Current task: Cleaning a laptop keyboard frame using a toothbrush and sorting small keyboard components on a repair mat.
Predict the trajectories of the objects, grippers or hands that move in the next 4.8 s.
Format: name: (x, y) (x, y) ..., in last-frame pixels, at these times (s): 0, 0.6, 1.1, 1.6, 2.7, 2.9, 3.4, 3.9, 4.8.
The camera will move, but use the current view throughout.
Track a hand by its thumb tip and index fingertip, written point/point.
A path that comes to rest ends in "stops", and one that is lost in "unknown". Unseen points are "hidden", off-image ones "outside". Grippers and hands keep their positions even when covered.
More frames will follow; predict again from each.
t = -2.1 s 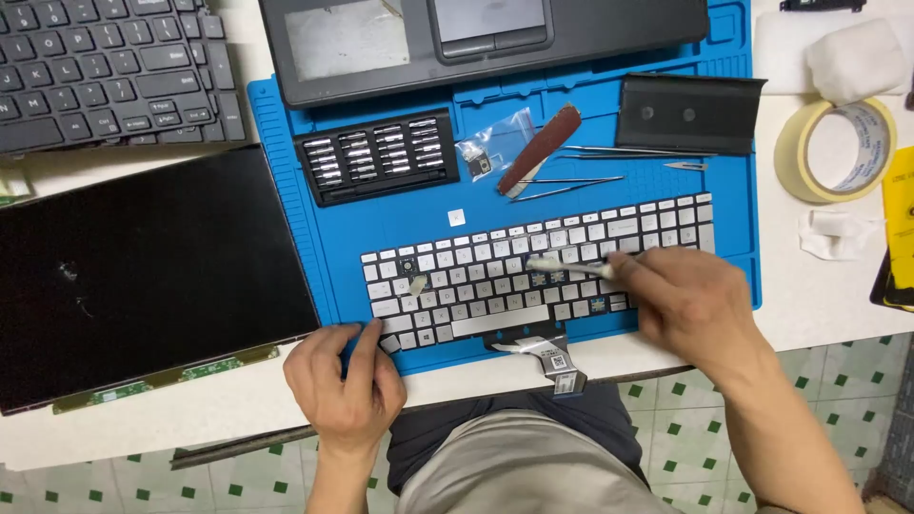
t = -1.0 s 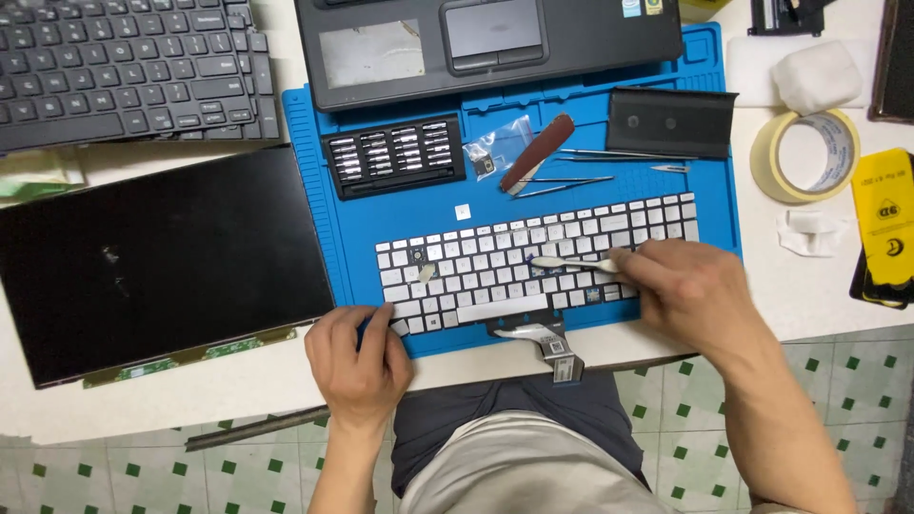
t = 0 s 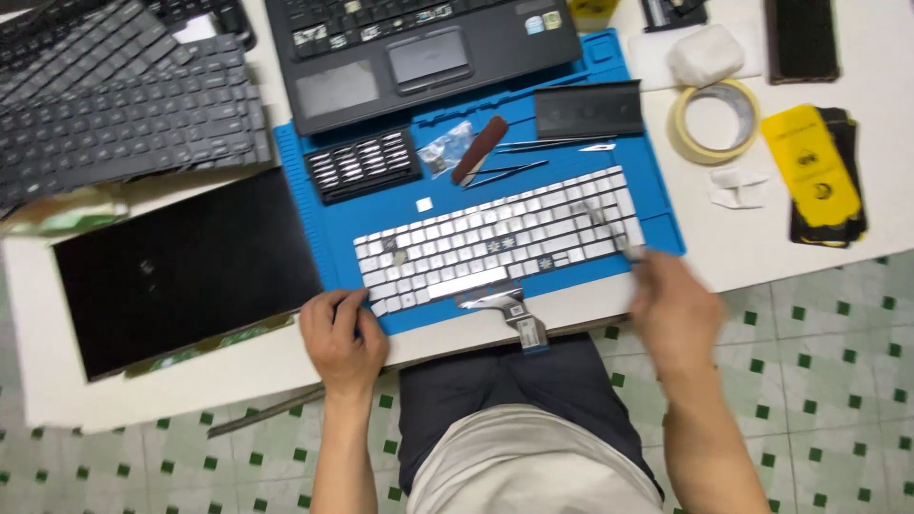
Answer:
silver laptop keyboard: (497, 241) (505, 239) (514, 236) (531, 237) (387, 197) (330, 237) (442, 244) (472, 238) (479, 236)
blue and white toothbrush: (623, 243) (636, 219) (711, 215) (760, 233) (611, 259) (578, 252) (631, 224) (648, 208) (666, 211)
silver spacebar keycap: (467, 281) (466, 282) (466, 285) hidden hidden hidden hidden (532, 294) (524, 309)
left hand: (351, 305)/(368, 293) (393, 319)/(364, 284) (453, 348)/(444, 303) (489, 271)/(497, 256) (449, 287)/(437, 277) (402, 283)/(390, 278) (464, 281)/(438, 281) (509, 281)/(473, 270) (500, 306)/(496, 288)
right hand: (642, 270)/(642, 260) (623, 235)/(646, 235) (661, 228)/(663, 235) (693, 241)/(704, 240) (578, 281)/(565, 263) (549, 285)/(541, 262) (590, 260)/(585, 243) (605, 241)/(602, 228) (620, 242)/(610, 235)

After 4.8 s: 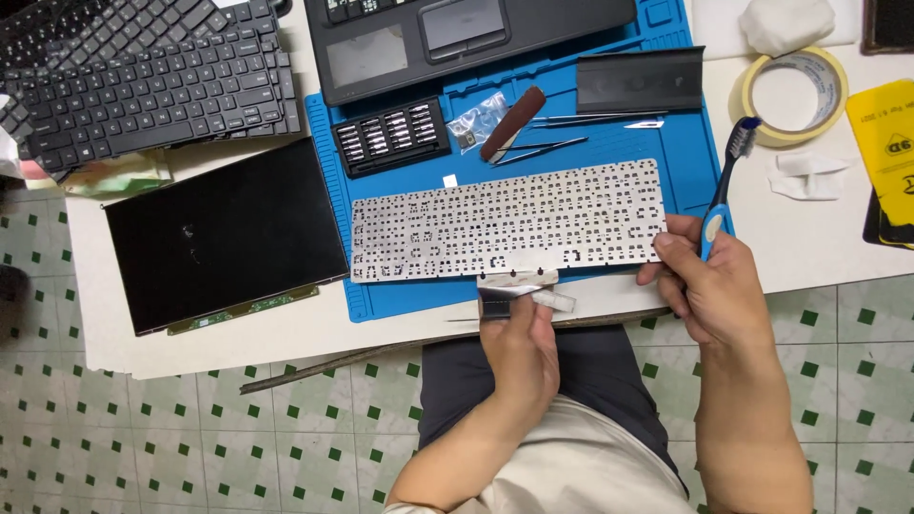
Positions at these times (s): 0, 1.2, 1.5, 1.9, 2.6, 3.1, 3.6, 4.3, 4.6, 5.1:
silver laptop keyboard: (508, 221) (506, 230) (507, 234) (508, 235) (502, 236) (506, 240) stops
blue and white toothbrush: (720, 204) (683, 234) (668, 253) (615, 264) outside outside outside outside outside outside
left hand: (525, 295)/(523, 276) (479, 292)/(472, 309) (481, 292)/(472, 309) (479, 291)/(474, 305) (471, 286)/(468, 300) (471, 288)/(460, 308) (473, 291)/(465, 299) stops
right hand: (663, 237)/(652, 227) (682, 250)/(701, 244) (669, 287)/(681, 273) (639, 288)/(633, 277) outside outside outside outside outside outside

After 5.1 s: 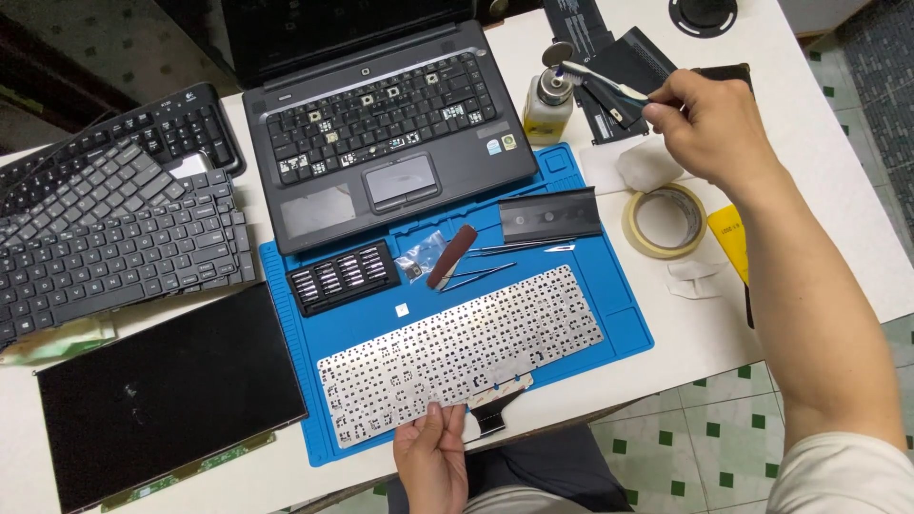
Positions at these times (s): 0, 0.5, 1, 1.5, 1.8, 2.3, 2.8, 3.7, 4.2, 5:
blue and white toothbrush: (628, 91) (567, 27) (600, 338) (562, 381) (538, 394) (564, 400) (606, 396) (607, 356) (568, 370) (594, 335)
left hand: (432, 408)/(426, 419) (430, 409)/(421, 420) (430, 410)/(428, 442) (430, 412)/(433, 431) (432, 413)/(438, 424) (429, 419)/(436, 421) (429, 422)/(437, 425) (431, 420)/(439, 420) (426, 428)/(425, 447) (425, 431)/(422, 459)
right hand: (651, 108)/(652, 107) (583, 37)/(580, 48) (617, 365)/(617, 356) (585, 410)/(577, 401) (557, 419)/(557, 414) (578, 428)/(579, 429) (613, 421)/(623, 424) (618, 383)/(624, 373) (584, 400)/(582, 395) (606, 356)/(612, 360)

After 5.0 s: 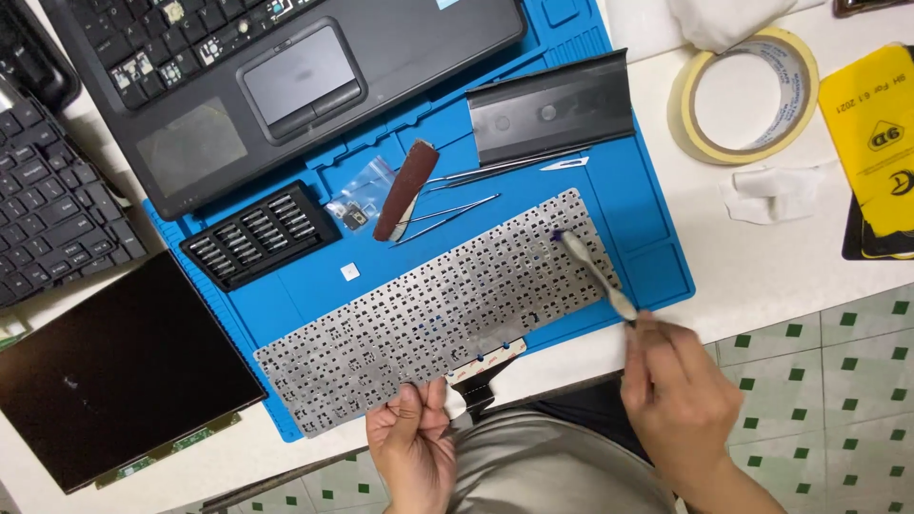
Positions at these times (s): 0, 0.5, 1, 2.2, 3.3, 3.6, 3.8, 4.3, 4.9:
silver laptop keyboard: (438, 311) (440, 312) (445, 311) (442, 314) (438, 317) (433, 317) (457, 316) (450, 313) (448, 313)
blue and white toothbrush: (615, 294) (541, 312) (495, 316) (509, 323) (353, 381) (340, 386) (328, 343) (387, 357) (500, 328)
left hand: (411, 394)/(409, 427) (410, 392)/(405, 425) (412, 388)/(421, 390) (415, 379)/(404, 361) (416, 378)/(411, 387) (415, 377)/(410, 375) (430, 378)/(423, 407) (423, 379)/(426, 402) (416, 381)/(411, 406)
right hand: (630, 326)/(638, 330) (573, 373)/(568, 343) (514, 344)/(515, 333) (539, 363)/(549, 362) (382, 389)/(375, 378) (376, 373)/(372, 387) (374, 341)/(346, 342) (437, 363)/(413, 369) (552, 378)/(519, 352)

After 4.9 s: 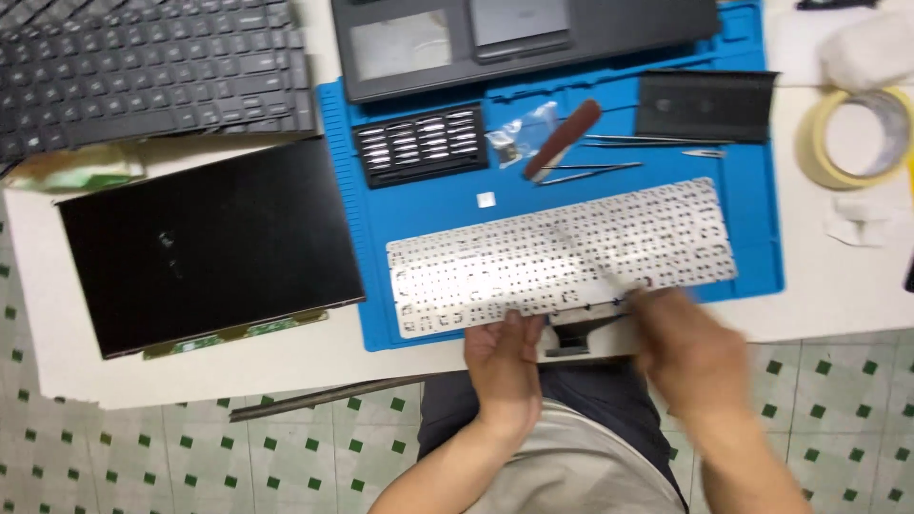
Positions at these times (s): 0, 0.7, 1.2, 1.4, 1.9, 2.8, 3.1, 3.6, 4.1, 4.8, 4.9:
silver laptop keyboard: (561, 258) (551, 258) (548, 255) (543, 252) (535, 254) (548, 260) (544, 260) (548, 258) (563, 256) (549, 259) (515, 243)
blue and white toothbrush: (614, 278) (695, 313) (667, 307) (729, 286) (741, 262) (757, 313) (639, 340) (613, 328) (589, 319) (744, 261) (777, 248)
left hand: (511, 317)/(503, 339) (506, 313)/(497, 325) (501, 316)/(491, 303) (499, 312)/(489, 300) (498, 317)/(486, 300) (510, 313)/(509, 340) (505, 315)/(489, 329) (506, 313)/(493, 324) (512, 308)/(501, 323) (493, 309)/(485, 323) (456, 321)/(437, 318)
right hand: (655, 332)/(632, 301) (712, 346)/(707, 349) (682, 345)/(671, 341) (734, 326)/(724, 321) (742, 293)/(732, 292) (755, 346)/(768, 337) (664, 363)/(660, 371) (658, 359)/(641, 349) (623, 338)/(621, 345) unknown

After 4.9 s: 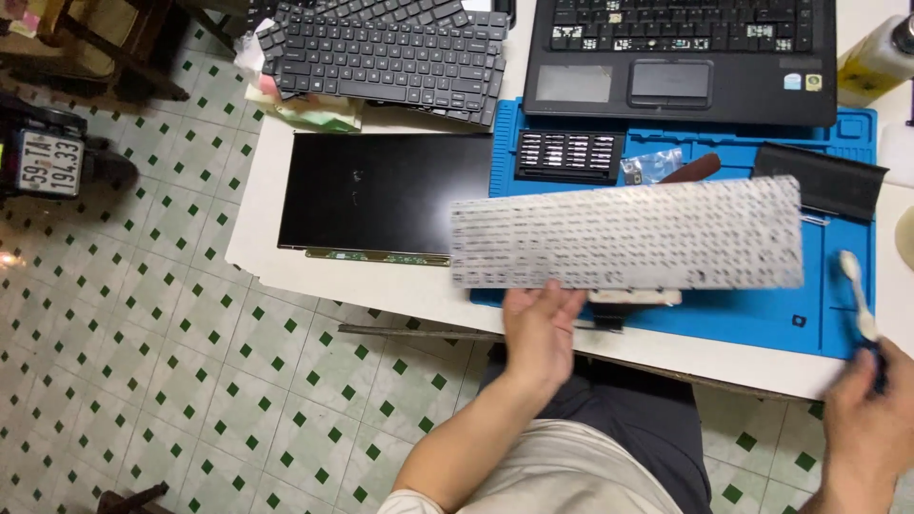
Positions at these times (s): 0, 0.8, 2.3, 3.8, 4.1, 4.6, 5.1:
silver laptop keyboard: (626, 236) (353, 207) (446, 262) (593, 245) stops
blue and white toothbrush: (865, 321) (904, 354) stops
silver spacebar keycap: hidden hidden hidden (534, 285) (534, 286) (496, 244) (752, 130)
small square white keycap: (605, 209) (605, 209) (601, 215) (752, 178) (760, 180) (855, 197) hidden
left hand: (557, 287)/(540, 283) (324, 276)/(325, 293) (396, 306)/(384, 317) (530, 300)/(515, 279) (537, 296)/(509, 276) (487, 247)/(460, 224) (665, 177)/(660, 138)
right hand: (867, 356)/(887, 343) (626, 302)/(631, 295) (606, 218)/(604, 209) (749, 157)/(747, 149) (756, 161)/(753, 142) (736, 158)/(713, 186) (781, 148)/(772, 155)

